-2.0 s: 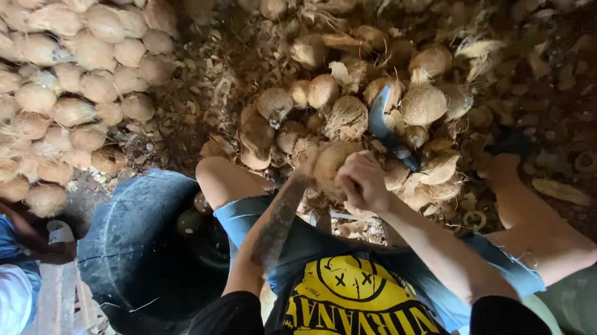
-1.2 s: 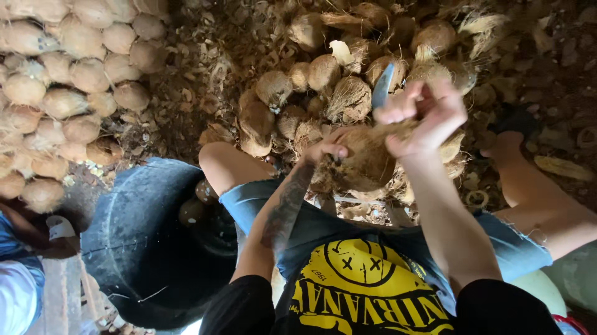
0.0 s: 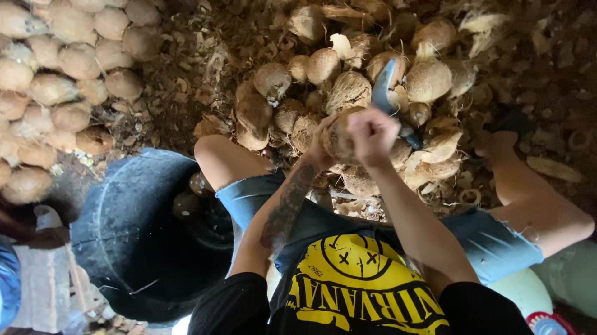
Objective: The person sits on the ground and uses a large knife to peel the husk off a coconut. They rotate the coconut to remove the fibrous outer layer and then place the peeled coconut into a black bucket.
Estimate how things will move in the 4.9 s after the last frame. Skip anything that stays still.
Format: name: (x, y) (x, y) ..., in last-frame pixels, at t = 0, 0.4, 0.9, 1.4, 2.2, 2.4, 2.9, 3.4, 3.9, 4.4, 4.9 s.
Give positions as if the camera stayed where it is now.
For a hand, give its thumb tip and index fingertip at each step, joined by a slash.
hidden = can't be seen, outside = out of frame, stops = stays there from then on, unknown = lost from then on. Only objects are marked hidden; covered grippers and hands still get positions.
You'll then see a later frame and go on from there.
round brown coconut: (341, 136) (346, 165) (344, 152) (346, 144) (352, 151) (354, 144) (345, 130) (340, 124) (343, 131) (344, 131) (338, 133)
large curved knife: (383, 99) (383, 99) (383, 99) (383, 99) (383, 99) (383, 99) (383, 99) (383, 99) (383, 99) (383, 107) (384, 122)
tuft of coconut husk fibre: hidden (378, 139) (544, 64) hidden hidden hidden hidden hidden hidden hidden hidden
strip of coconut husk fibre: hidden hidden hidden hidden (520, 98) (471, 112) hidden hidden hidden hidden hidden
left hand: (336, 115)/(357, 122) (357, 169)/(380, 145) (331, 138)/(356, 132) (344, 120)/(357, 133) (348, 133)/(365, 131) (345, 129)/(361, 125) (337, 118)/(344, 114) (327, 113)/(337, 112) (335, 119)/(338, 113) (332, 114)/(339, 104) (325, 116)/(337, 107)
right hand: (345, 120)/(351, 137) (398, 102)/(393, 129) (512, 86)/(489, 79) (341, 135)/(346, 145) (545, 83)/(543, 85) (543, 107)/(518, 106) (360, 130)/(362, 98) (358, 14)/outside (387, 9)/outside (394, 150)/(404, 129) (367, 145)/(371, 144)

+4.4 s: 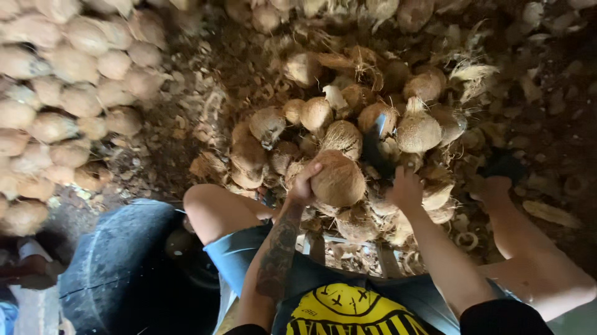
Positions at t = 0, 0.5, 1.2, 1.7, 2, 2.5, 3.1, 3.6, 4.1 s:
round brown coconut: (337, 180) (330, 184) (325, 189) (319, 185) (317, 181) (318, 179) (319, 181) stops
large curved knife: (377, 151) (375, 175) (393, 187) (450, 269) (345, 230) (356, 224) (355, 224) (340, 217) (337, 220)
left hand: (324, 165)/(332, 151) (317, 170)/(330, 157) (306, 172)/(328, 174) (301, 171)/(320, 171) (301, 167)/(317, 164) (297, 168)/(314, 164) (296, 165)/(313, 161) (303, 166)/(318, 162) (301, 170)/(317, 168)
right hand: (389, 191)/(399, 170) (360, 195)/(364, 191) (364, 231)/(369, 230) (366, 282)/(370, 276) (348, 262)/(352, 269) (350, 254)/(354, 262) (355, 265)/(357, 268) (351, 261)/(354, 262) (345, 265)/(346, 254)

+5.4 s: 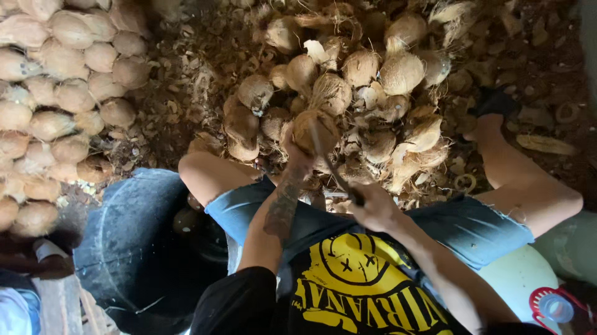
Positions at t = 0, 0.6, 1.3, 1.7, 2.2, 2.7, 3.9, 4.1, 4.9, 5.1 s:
round brown coconut: (314, 133) (319, 127) (311, 130) (311, 130) (318, 134) (311, 130) (308, 136) (311, 132) (312, 126) (305, 118)
large curved knife: (328, 163) (348, 148) (394, 157) (342, 156) (361, 164) (369, 150) (366, 166) (424, 135) (382, 153) (364, 159)
left hand: (292, 119)/(309, 115) (293, 115)/(313, 114) (289, 115)/(308, 113) (289, 116)/(308, 113) (298, 112)/(312, 113) (290, 115)/(302, 107) (282, 113)/(299, 105) (294, 123)/(307, 120) (293, 115)/(308, 113) (284, 112)/(298, 102)
right hand: (345, 215)/(355, 211) (358, 197)/(366, 202) (365, 195)/(364, 198) (354, 205)/(365, 209) (353, 218)/(358, 228) (369, 192)/(370, 198) (361, 197)/(365, 203) (368, 187)/(368, 196) (351, 193)/(355, 196) (361, 192)/(365, 204)

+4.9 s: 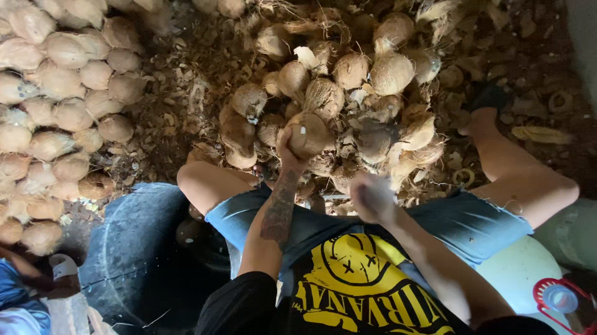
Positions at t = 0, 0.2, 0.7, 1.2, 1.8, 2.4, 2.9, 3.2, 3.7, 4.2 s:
large curved knife: (375, 158) (359, 165) (342, 161) (457, 201) (417, 176) (365, 151) (343, 165) (366, 151) (372, 144) (356, 171)
left hand: (286, 126)/(301, 123) (277, 123)/(290, 113) (293, 124)/(305, 122) (287, 129)/(306, 127) (292, 124)/(307, 126) (278, 129)/(300, 123) (283, 126)/(299, 125) (283, 124)/(302, 123) (269, 123)/(292, 116) (277, 124)/(297, 121)
right hand: (347, 199)/(352, 202) (357, 198)/(362, 210) (359, 204)/(360, 194) (360, 200)/(363, 201) (360, 192)/(361, 195) (349, 197)/(354, 202) (350, 204)/(352, 195) (362, 192)/(365, 196) (367, 192)/(373, 201) (352, 200)/(359, 214)

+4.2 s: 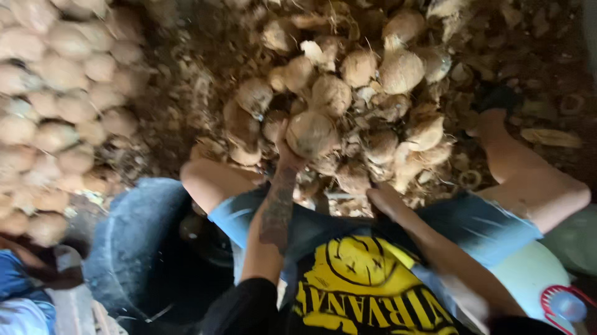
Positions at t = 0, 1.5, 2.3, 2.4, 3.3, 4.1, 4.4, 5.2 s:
large curved knife: (364, 167) (367, 158) (429, 137) (467, 208) (350, 171) (382, 146) (399, 180) (373, 165)
left hand: (285, 119)/(305, 115) (295, 125)/(309, 121) (298, 128)/(308, 126) (303, 128)/(311, 127) (293, 123)/(314, 119) (285, 113)/(305, 115) (298, 118)/(311, 123) (288, 120)/(299, 114)
right hand: (359, 197)/(366, 211) (360, 195)/(363, 199) (378, 188)/(377, 197) (376, 190)/(375, 194) (344, 205)/(350, 211) (374, 186)/(379, 199) (369, 193)/(373, 195) (354, 218)/(364, 234)

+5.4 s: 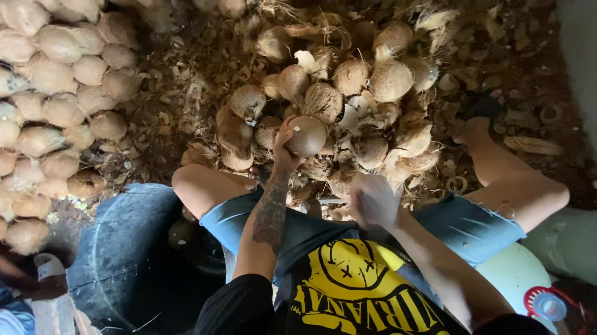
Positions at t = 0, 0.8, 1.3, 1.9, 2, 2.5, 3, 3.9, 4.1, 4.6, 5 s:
round brown coconut: (305, 136) (303, 145) (314, 148) (309, 140) (311, 141) (310, 145) (301, 134) (309, 143) (301, 142) stops
large curved knife: (382, 195) (349, 180) (451, 154) (438, 162) (427, 215) (418, 134) (371, 150) (376, 160) (370, 168) (357, 178) (420, 214)
left hand: (293, 133)/(294, 116) (284, 128)/(303, 131) (297, 134)/(311, 137) (293, 128)/(303, 129) (294, 127)/(306, 130) (293, 129)/(308, 132) (279, 123)/(296, 121) (289, 129)/(304, 131) (281, 126)/(289, 120) (285, 129)/(302, 131) (285, 131)/(299, 133)
right hand: (358, 185)/(365, 209) (362, 207)/(361, 200) (363, 196)/(370, 193) (370, 188)/(370, 195) (361, 197)/(359, 193) (370, 189)/(373, 199) (365, 186)/(369, 198) (355, 195)/(360, 200) (368, 198)/(371, 197) (350, 206)/(360, 213) (359, 203)/(362, 201)

